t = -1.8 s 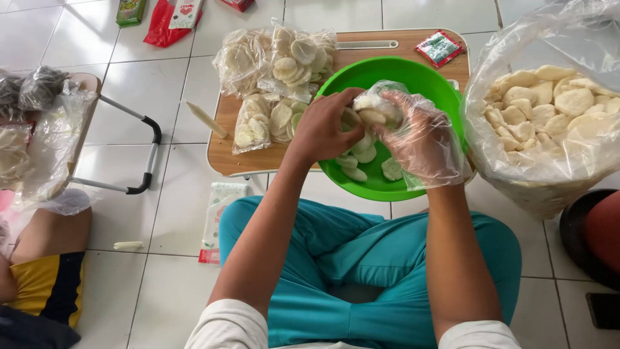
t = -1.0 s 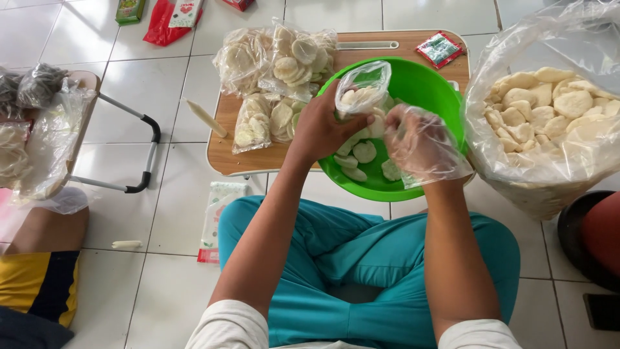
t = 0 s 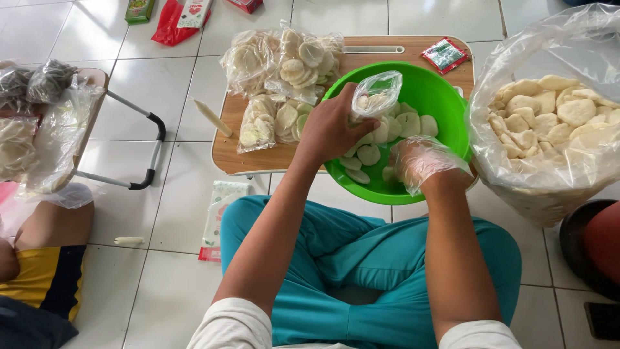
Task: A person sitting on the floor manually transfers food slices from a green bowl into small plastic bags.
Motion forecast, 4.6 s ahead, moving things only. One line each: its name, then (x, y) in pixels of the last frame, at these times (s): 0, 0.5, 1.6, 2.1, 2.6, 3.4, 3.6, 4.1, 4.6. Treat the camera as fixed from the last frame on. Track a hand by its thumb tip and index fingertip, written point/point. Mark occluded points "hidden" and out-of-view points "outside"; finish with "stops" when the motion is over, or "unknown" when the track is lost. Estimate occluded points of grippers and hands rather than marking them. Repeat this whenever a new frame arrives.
small clear plastic bag of slices: (374, 101) (373, 99) (377, 118) (375, 120) (366, 100) (367, 102) (369, 101) (371, 103) (375, 122)
handful of pale round slices: (391, 172) (377, 149) (383, 111) (378, 116) (360, 93) (359, 97) (362, 95) (364, 98) hidden
handful of pale round slices: hidden hidden hidden hidden hidden hidden (379, 176) (379, 145) (376, 118)
left hand: (376, 123)/(360, 99) (369, 121)/(359, 93) (368, 135)/(375, 99) (371, 140)/(374, 100) (374, 116)/(360, 83) (372, 119)/(356, 87) (374, 119)/(358, 86) (371, 122)/(361, 88) (372, 138)/(379, 97)
right hand: (393, 171)/(399, 165) (372, 138)/(375, 134) (391, 110)/(393, 107) (383, 118)/(389, 116) (397, 119)/(393, 119) (369, 187)/(378, 162) (372, 180)/(377, 160) (386, 134)/(375, 128) (379, 122)/(378, 118)

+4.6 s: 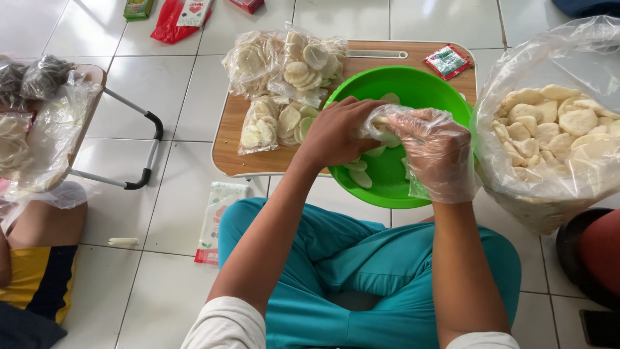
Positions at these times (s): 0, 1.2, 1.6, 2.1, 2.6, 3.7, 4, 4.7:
small clear plastic bag of slices: (382, 126) (387, 120) (379, 132) (394, 162) (346, 245) (346, 295) (348, 297) (349, 266)
left hand: (377, 142)/(386, 101) (384, 154)/(379, 96) (381, 117)/(388, 102) (395, 209)/(391, 150) (324, 238)/(325, 221) (310, 281)/(315, 259) (320, 285)/(317, 251) (329, 259)/(327, 230)
right hand: (388, 126)/(386, 122) (414, 108)/(424, 115) (444, 100)/(433, 118) (419, 136)/(448, 128) (367, 264)/(398, 185) (401, 288)/(389, 276) (402, 293)/(386, 272) (391, 255)/(387, 244)

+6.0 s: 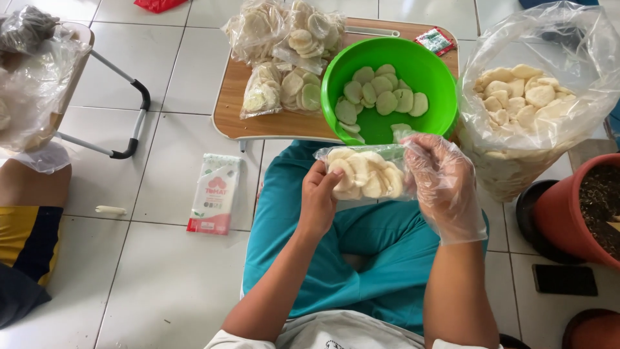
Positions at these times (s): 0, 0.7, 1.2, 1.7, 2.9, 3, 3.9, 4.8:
small clear plastic bag of slices: (366, 174) (376, 172) (367, 199) (371, 209) (364, 193) (367, 192) (364, 178) (386, 166)
left hand: (339, 166)/(341, 165) (365, 183)/(352, 155) (352, 212)/(350, 173) (360, 214)/(367, 197) (384, 166)/(366, 156) (385, 163)/(371, 149) (381, 149)/(361, 144) (390, 193)/(383, 146)
right hand: (410, 153)/(402, 147) (421, 137)/(417, 130) (371, 193)/(370, 184) (395, 185)/(408, 191) (415, 145)/(420, 104) (386, 154)/(392, 115) (460, 75)/(465, 64) (406, 145)/(422, 149)

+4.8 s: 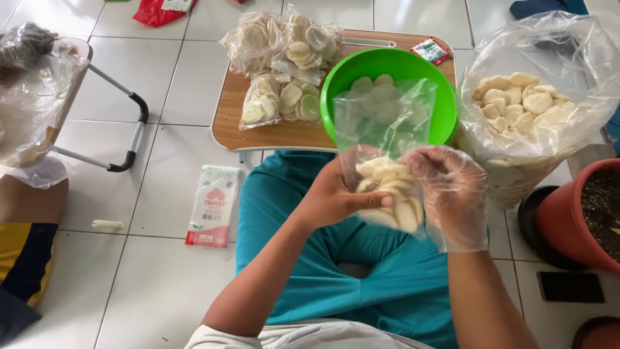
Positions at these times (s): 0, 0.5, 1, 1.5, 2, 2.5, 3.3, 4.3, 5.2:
small clear plastic bag of slices: (387, 179) (374, 152) (371, 147) (378, 159) (361, 167) (361, 160) (358, 171) (353, 156) (362, 145)
left hand: (392, 207)/(384, 160) (372, 166)/(365, 142) (375, 164)/(371, 146) (368, 175)/(372, 153) (361, 160)/(358, 135) (346, 133)/(357, 139) (356, 129)/(360, 146) (351, 120)/(350, 125) (334, 112)/(348, 111)
right hand: (406, 159)/(422, 162) (364, 205)/(385, 158) (377, 180)/(387, 143) (356, 189)/(377, 153) (356, 188)/(373, 143) (382, 143)/(384, 147) (375, 158)/(385, 134) (392, 138)/(404, 121) (425, 126)/(415, 135)

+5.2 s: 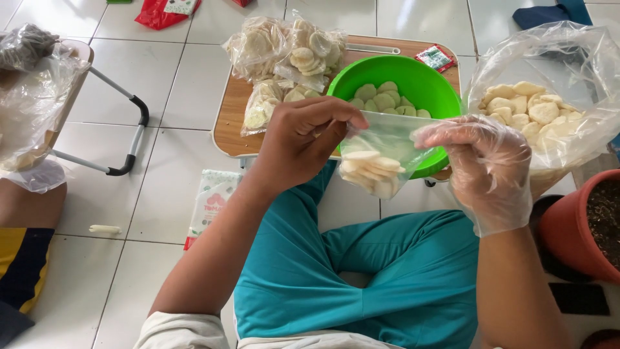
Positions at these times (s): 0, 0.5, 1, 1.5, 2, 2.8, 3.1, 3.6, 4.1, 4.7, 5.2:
small clear plastic bag of slices: (374, 160) (375, 164) (373, 160) (370, 168) (366, 163) (367, 179) (367, 180) (367, 193) (368, 216) (346, 243) (308, 259)
left hand: (345, 126)/(360, 126) (357, 132)/(370, 121) (355, 130)/(361, 132) (353, 144)/(361, 112) (346, 133)/(356, 136) (372, 161)/(373, 128) (368, 151)/(370, 142) (368, 152)/(371, 141) (338, 158)/(359, 153) (343, 217)/(341, 184) (269, 223)/(283, 208)
right hand: (439, 141)/(428, 150) (423, 144)/(429, 134) (424, 153)/(422, 148) (410, 151)/(418, 147) (411, 153)/(412, 151) (388, 173)/(436, 113) (392, 172)/(432, 109) (386, 167)/(411, 140) (411, 176)/(414, 159) (368, 199)/(375, 183) (356, 215)/(334, 193)

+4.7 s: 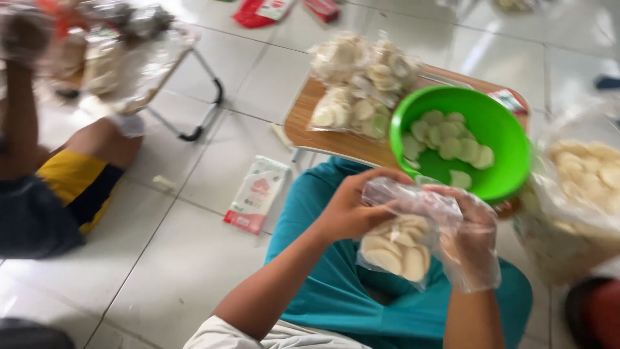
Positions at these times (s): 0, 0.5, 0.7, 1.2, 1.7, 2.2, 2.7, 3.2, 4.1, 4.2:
small clear plastic bag of slices: (397, 238) (357, 243) (358, 242) (395, 240) (409, 225) (412, 226) (415, 220) (419, 220) (407, 245) (403, 242)
left hand: (405, 210)/(412, 180) (329, 201)/(350, 188) (331, 193)/(349, 186) (361, 187)/(390, 193) (398, 173)/(418, 192) (389, 173)/(413, 186) (410, 189)/(419, 178) (406, 193)/(421, 179) (410, 208)/(409, 202) (399, 215)/(404, 196)
right hand: (425, 206)/(436, 193) (415, 213)/(394, 191) (423, 209)/(407, 189) (434, 200)/(431, 203) (449, 205)/(446, 208) (459, 208)/(453, 205) (441, 212)/(455, 198) (457, 223)/(479, 187) (443, 231)/(454, 223) (436, 235)/(448, 227)

